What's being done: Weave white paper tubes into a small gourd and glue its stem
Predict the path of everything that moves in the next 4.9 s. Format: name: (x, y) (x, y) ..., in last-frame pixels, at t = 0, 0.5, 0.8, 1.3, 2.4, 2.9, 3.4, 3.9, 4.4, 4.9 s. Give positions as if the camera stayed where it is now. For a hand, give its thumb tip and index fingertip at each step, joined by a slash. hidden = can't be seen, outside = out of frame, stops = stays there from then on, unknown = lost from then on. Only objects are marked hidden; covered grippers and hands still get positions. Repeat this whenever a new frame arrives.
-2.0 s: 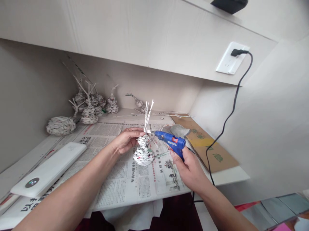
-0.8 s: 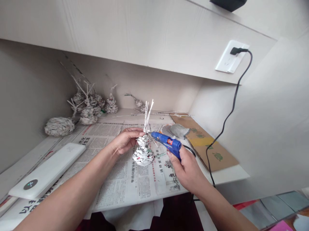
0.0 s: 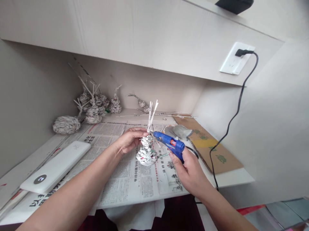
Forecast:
woven paper gourd: (146, 151) (147, 151) (147, 152) (147, 151) (146, 147) (147, 145) (147, 146) (147, 145) (146, 141) (144, 139)
blue hot glue gun: (171, 142) (171, 142) (171, 143) (171, 142) (215, 148) (212, 148) stops
right hand: (172, 155)/(171, 139) (172, 154)/(170, 141) (172, 155)/(170, 141) (172, 153)/(170, 141) (222, 152)/(219, 145) (167, 138)/(165, 137) (152, 132)/(151, 134) (156, 134)/(154, 137) (153, 135)/(149, 134) (151, 137)/(146, 129)

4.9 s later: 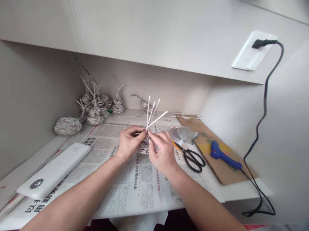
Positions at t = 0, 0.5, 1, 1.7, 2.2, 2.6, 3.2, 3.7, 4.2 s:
woven paper gourd: (144, 143) (147, 153) (143, 157) (146, 153) (148, 146) (147, 140) (148, 142) (148, 143) (145, 140)
left hand: (148, 133)/(147, 130) (152, 137)/(151, 137) (151, 137)/(154, 140) (153, 138)/(152, 134) (158, 149)/(157, 139) (157, 146)/(153, 126) (152, 145)/(154, 137) (156, 148)/(154, 137) (144, 127)/(149, 123)
right hand: (152, 141)/(147, 132) (154, 137)/(152, 133) (154, 140)/(152, 138) (154, 138)/(155, 137) (155, 135)/(157, 140) (153, 137)/(153, 134) (151, 139)/(151, 137) (152, 137)/(155, 137) (158, 133)/(159, 140)

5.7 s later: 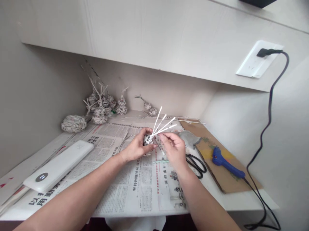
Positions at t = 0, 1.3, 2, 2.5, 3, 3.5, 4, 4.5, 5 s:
woven paper gourd: (148, 140) (143, 143) (143, 148) (142, 144) (141, 139) (142, 142) (144, 150) (144, 149) (143, 147)
left hand: (157, 145)/(155, 133) (150, 133)/(149, 131) (152, 137)/(152, 135) (152, 138)/(150, 139) (151, 136)/(151, 138) (151, 137)/(149, 138) (153, 138)/(153, 137) stops
right hand: (160, 136)/(159, 136) (156, 132)/(155, 131) (151, 137)/(156, 141) (151, 138)/(149, 139) (151, 137)/(150, 139) (151, 137)/(150, 139) (152, 138)/(156, 142) stops

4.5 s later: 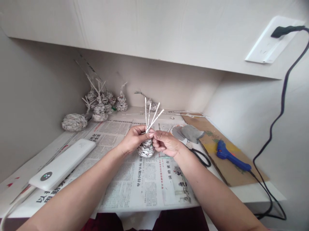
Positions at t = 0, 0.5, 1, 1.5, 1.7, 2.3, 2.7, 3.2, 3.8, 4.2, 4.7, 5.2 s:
woven paper gourd: (146, 146) (145, 143) (146, 142) (145, 147) (146, 148) (144, 137) (143, 142) (142, 137) (141, 135) (141, 139) (143, 142) (143, 142)
left hand: (155, 135)/(155, 133) (156, 135)/(154, 134) (154, 134)/(153, 134) (155, 135)/(155, 133) (155, 135)/(155, 134) (155, 136)/(154, 137) (153, 130)/(153, 128) (153, 131)/(152, 131) (150, 132)/(150, 133) (151, 130)/(150, 130) stops
right hand: (154, 134)/(157, 138) (153, 135)/(157, 139) (152, 135)/(157, 139) (152, 136)/(161, 137) (152, 136)/(161, 137) (151, 140)/(155, 140) (156, 130)/(163, 135) (154, 130)/(160, 137) (152, 132)/(155, 136) (149, 136)/(156, 140) (154, 129)/(162, 136) (154, 129)/(162, 136)

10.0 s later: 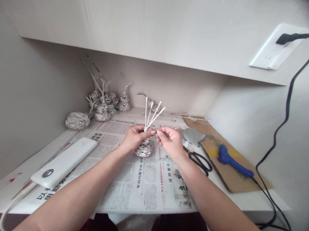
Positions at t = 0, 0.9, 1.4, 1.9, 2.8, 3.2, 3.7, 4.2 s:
woven paper gourd: (144, 146) (142, 152) (140, 138) (143, 144) (156, 143) (160, 144) (158, 142) (157, 142)
left hand: (156, 132)/(154, 131) (152, 127)/(156, 133) (141, 120)/(145, 119) (152, 130)/(150, 127) (161, 129)/(158, 126) (163, 131)/(160, 128) (161, 131)/(158, 129) (160, 131)/(157, 129)
right hand: (157, 130)/(157, 131) (160, 130)/(160, 132) (152, 149)/(151, 147) (154, 138)/(161, 138) (164, 128)/(165, 126) (165, 125)/(164, 124) (161, 127)/(160, 128) (161, 127)/(160, 127)

